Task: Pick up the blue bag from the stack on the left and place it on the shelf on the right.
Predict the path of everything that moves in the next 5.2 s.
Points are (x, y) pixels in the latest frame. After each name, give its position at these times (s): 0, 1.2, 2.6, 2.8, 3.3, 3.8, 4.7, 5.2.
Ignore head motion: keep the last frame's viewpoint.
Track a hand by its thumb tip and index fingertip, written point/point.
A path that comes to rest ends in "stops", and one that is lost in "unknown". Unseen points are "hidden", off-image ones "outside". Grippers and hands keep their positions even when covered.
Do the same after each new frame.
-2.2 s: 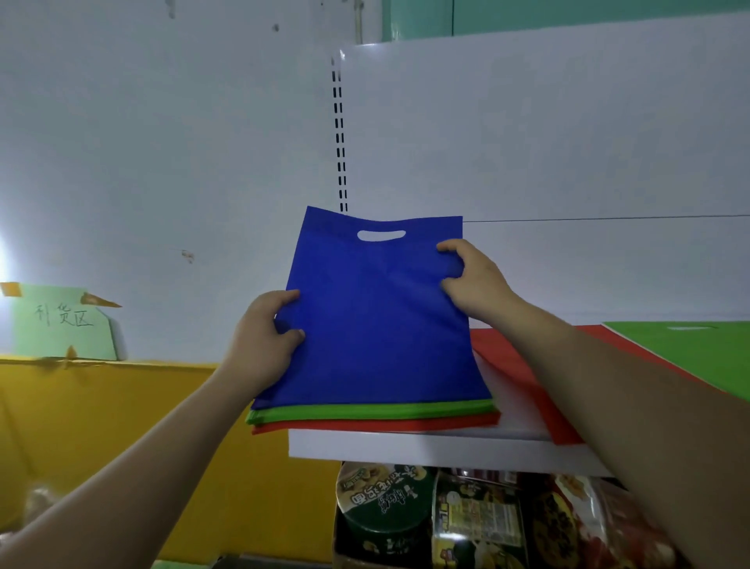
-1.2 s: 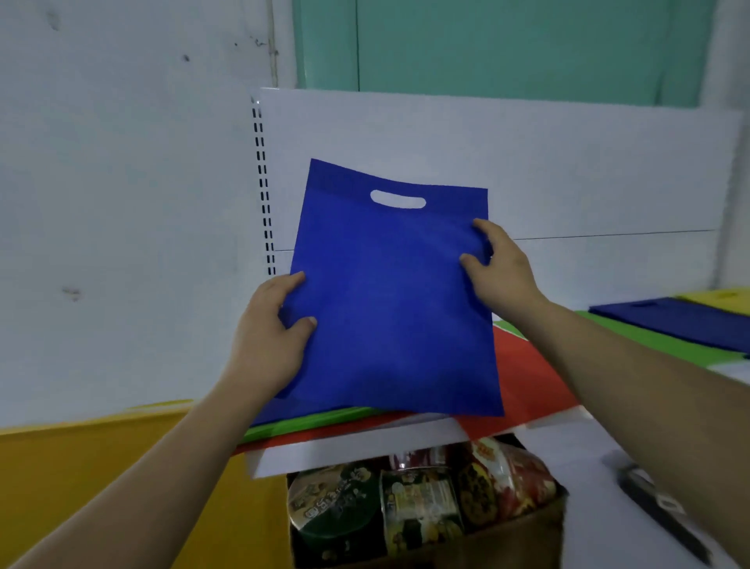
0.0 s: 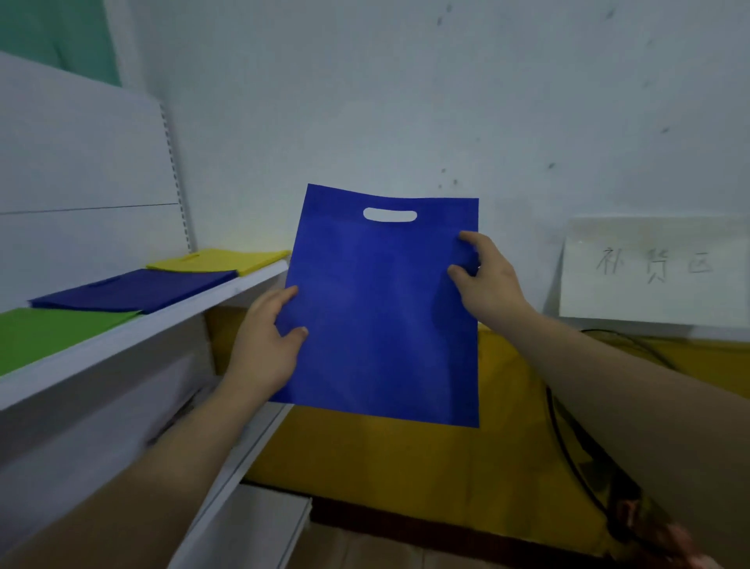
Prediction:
blue non-woven bag: (383, 305) (347, 245) (106, 323) (110, 322) (121, 315) (106, 297) stops
left hand: (302, 320)/(294, 281) (313, 251)/(304, 231) (129, 290)/(109, 286) (163, 294)/(135, 294) (187, 300)/(149, 291) (164, 281)/(126, 273) outside unknown
right hand: (456, 260)/(462, 229) (393, 212)/(396, 194) (161, 265)/(149, 254) (164, 272)/(154, 262) (175, 277)/(181, 282) (151, 263)/(140, 255) outside outside

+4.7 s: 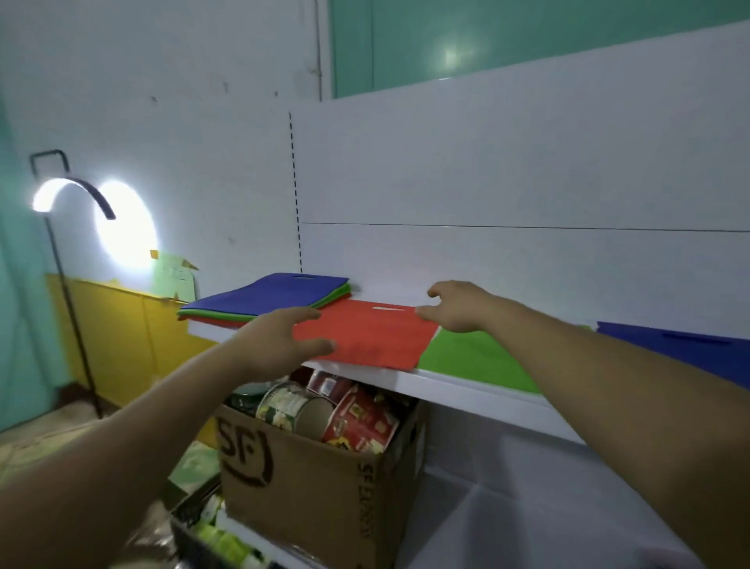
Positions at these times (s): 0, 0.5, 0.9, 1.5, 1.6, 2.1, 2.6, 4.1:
blue non-woven bag: (270, 293) (270, 293) (270, 293) (317, 316) (319, 316) (324, 317) (326, 315) (75, 398)
left hand: (337, 339)/(323, 306) (230, 325)/(222, 298) (217, 290)/(212, 274) (236, 293)/(246, 285) (237, 298)/(248, 290) (238, 300)/(250, 289) (240, 296)/(251, 289) (187, 341)/(218, 295)
right hand: (413, 307)/(430, 288) (297, 293)/(317, 281) (290, 279)/(307, 272) (307, 288)/(331, 293) (305, 293)/(328, 297) (315, 287)/(325, 270) (314, 281)/(320, 261) unknown

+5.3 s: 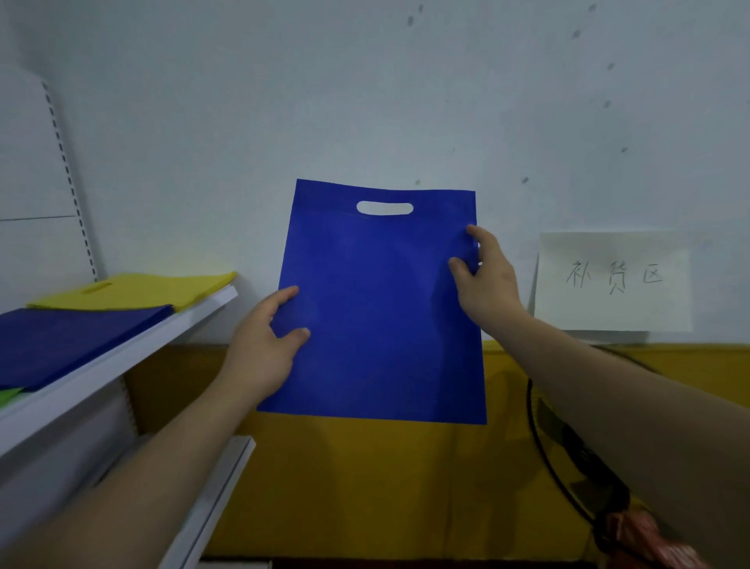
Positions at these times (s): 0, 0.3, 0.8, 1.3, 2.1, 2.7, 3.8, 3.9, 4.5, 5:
blue non-woven bag: (379, 303) (377, 282) (299, 268) (163, 275) outside outside outside stops
left hand: (303, 318)/(296, 280) (321, 292)/(314, 263) (266, 279)/(254, 254) (141, 278)/(117, 250) outside (89, 361)/(18, 353) (22, 366)/outside (2, 378)/outside unknown
right hand: (456, 254)/(469, 222) (440, 241)/(449, 217) (357, 230)/(360, 209) (235, 235)/(231, 209) (60, 299)/(38, 290) (66, 320)/(58, 321) outside outside unknown

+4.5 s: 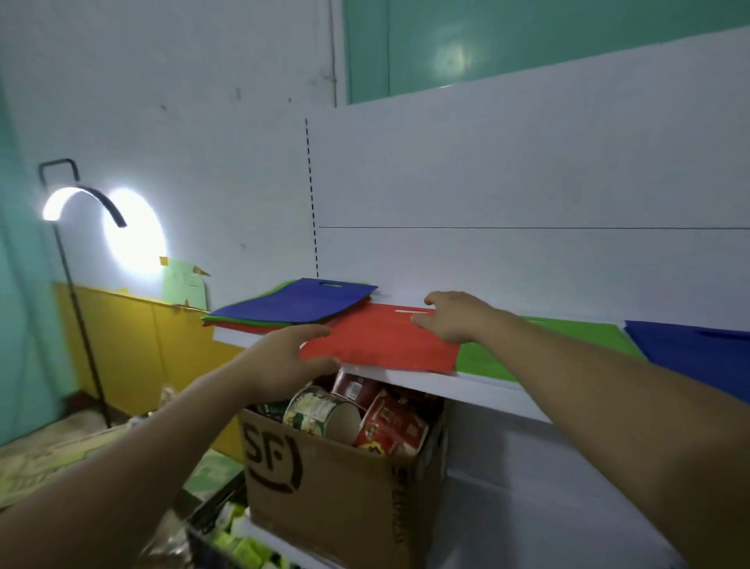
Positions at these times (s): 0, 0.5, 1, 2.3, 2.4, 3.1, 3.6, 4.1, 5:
blue non-woven bag: (299, 300) (299, 300) (298, 307) (300, 307) (300, 302) (258, 271) (252, 306) (215, 539) hidden
left hand: (341, 357)/(332, 321) (280, 322)/(274, 299) (266, 300)/(264, 288) (257, 308)/(262, 298) (257, 309)/(262, 297) (223, 273)/(222, 252) (238, 309)/(241, 280) (256, 451)/(269, 412) outside
right hand: (410, 315)/(427, 300) (338, 301)/(355, 294) (330, 295)/(348, 286) (343, 286)/(348, 266) (338, 278)/(338, 257) (306, 241)/(299, 215) (287, 310)/(284, 270) outside unknown

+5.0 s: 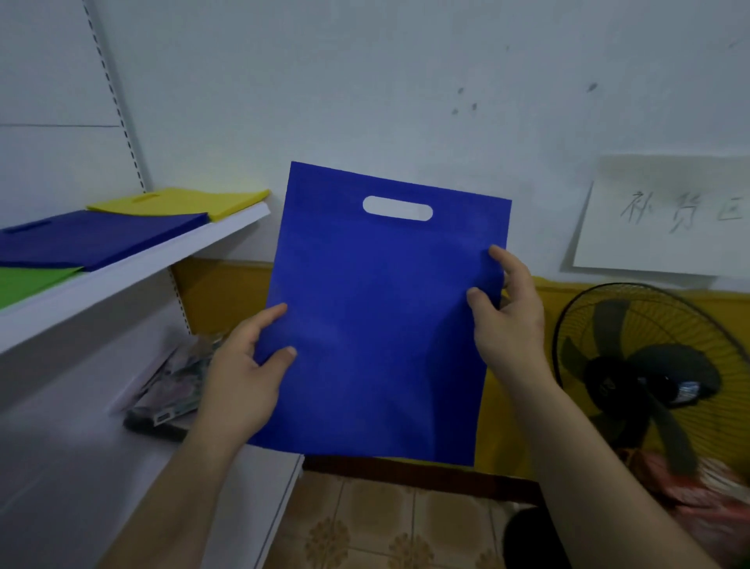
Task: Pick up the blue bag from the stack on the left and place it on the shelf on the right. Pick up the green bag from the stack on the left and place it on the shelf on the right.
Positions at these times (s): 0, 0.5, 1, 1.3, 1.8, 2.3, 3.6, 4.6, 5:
blue non-woven bag: (381, 317) (367, 270) (359, 245) (284, 234) (122, 229) (96, 255) (77, 253) outside outside
left hand: (290, 339)/(286, 297) (306, 286)/(303, 257) (303, 255)/(302, 234) (248, 245)/(237, 220) (99, 236)/(49, 203) (165, 243)/(79, 234) (137, 245)/(76, 245) outside unknown
right hand: (475, 283)/(492, 243) (427, 261)/(446, 230) (404, 217)/(404, 194) (330, 196)/(327, 175) (176, 170)/(164, 150) (114, 209)/(102, 198) (110, 220)/(102, 215) outside unknown

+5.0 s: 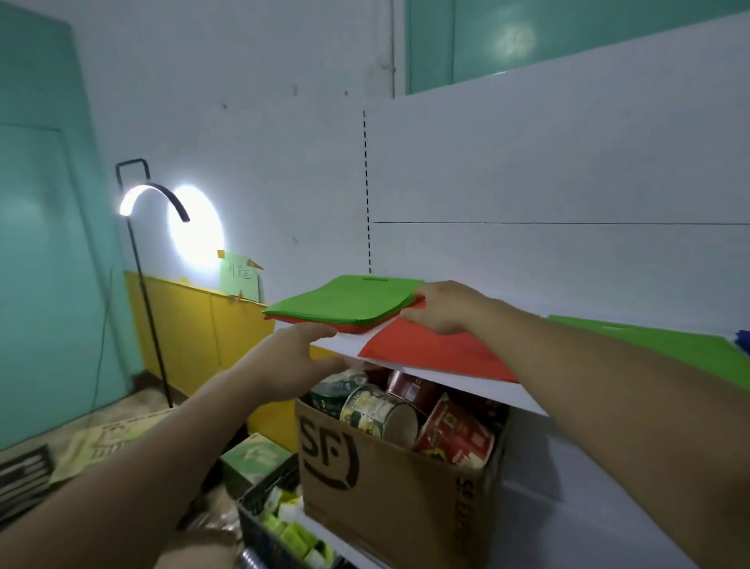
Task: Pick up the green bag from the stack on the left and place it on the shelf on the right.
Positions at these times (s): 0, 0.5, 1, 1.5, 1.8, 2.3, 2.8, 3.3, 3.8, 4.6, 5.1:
green non-woven bag: (349, 298) (349, 298) (349, 298) (373, 312) (378, 313) (372, 274) (381, 275) (475, 322) outside outside outside
left hand: (354, 354)/(339, 322) (313, 311)/(305, 290) (316, 292)/(313, 284) (324, 305)/(328, 294) (324, 306)/(330, 292) (312, 281)/(314, 262) (320, 274)/(322, 244) (399, 324)/(407, 274) (664, 483)/(694, 389) outside outside
right hand: (400, 311)/(413, 293) (366, 289)/(382, 278) (379, 290)/(400, 277) (384, 296)/(405, 288) (398, 293)/(406, 270) (384, 249)/(384, 223) (390, 240)/(403, 212) (599, 284)/(689, 186) unknown

